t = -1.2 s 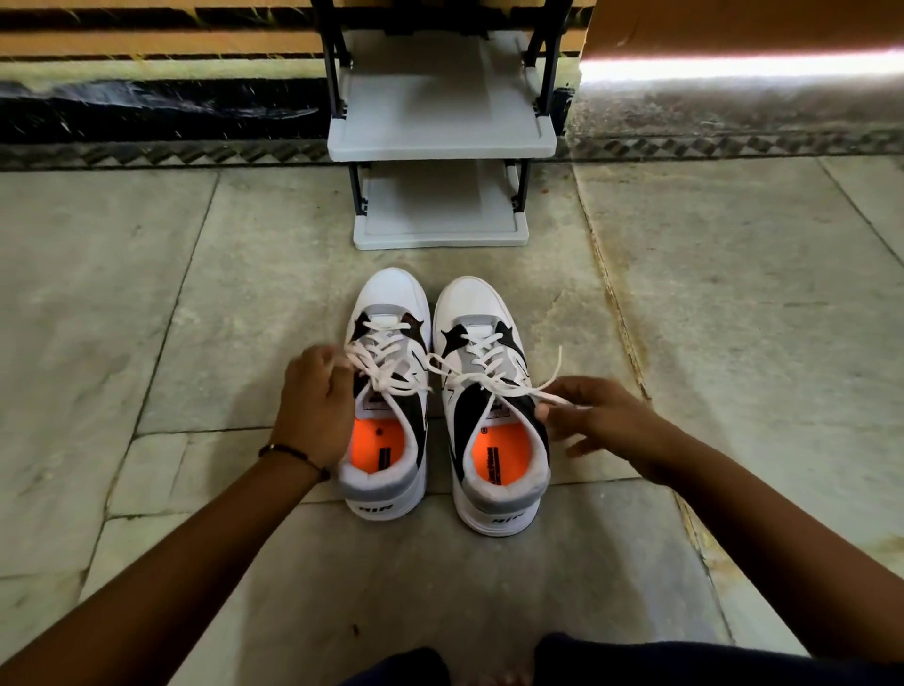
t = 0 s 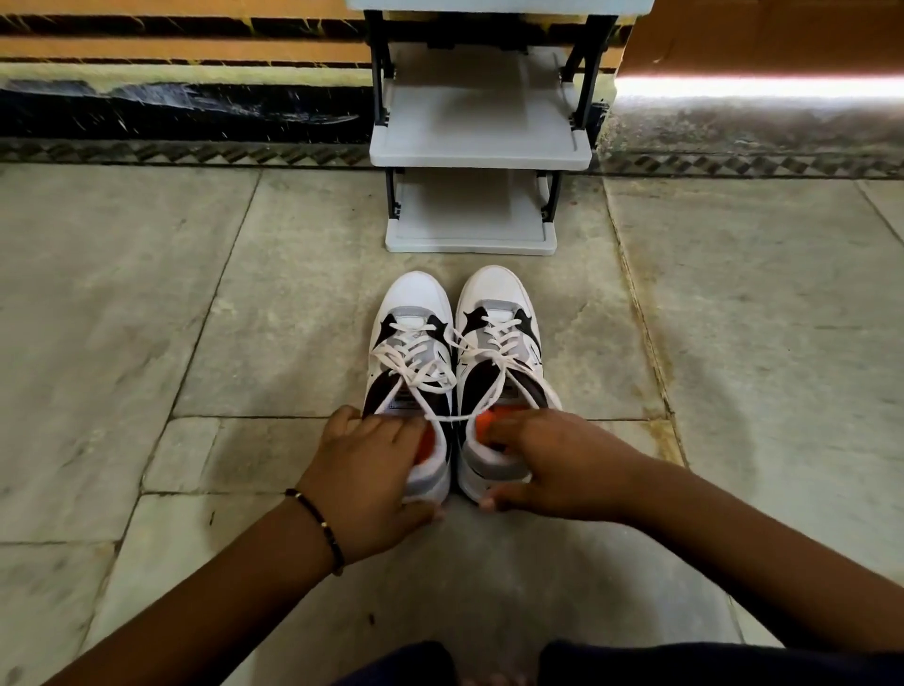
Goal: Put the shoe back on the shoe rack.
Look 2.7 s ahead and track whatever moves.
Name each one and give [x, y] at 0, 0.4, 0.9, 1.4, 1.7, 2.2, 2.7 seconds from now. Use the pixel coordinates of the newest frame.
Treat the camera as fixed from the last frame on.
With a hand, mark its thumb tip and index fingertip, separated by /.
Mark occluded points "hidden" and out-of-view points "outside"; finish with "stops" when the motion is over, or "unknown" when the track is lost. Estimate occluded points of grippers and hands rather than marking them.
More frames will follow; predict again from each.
white and black sneaker: [411, 379] [414, 360] [362, 109] hidden hidden outside outside
white and black sneaker: [500, 379] [504, 353] [539, 98] hidden hidden outside outside
left hand: [452, 506]/[431, 437] [416, 467]/[437, 428] [283, 287]/[345, 264] unknown
right hand: [476, 498]/[483, 450] [508, 446]/[489, 432] [700, 350]/[578, 293] unknown

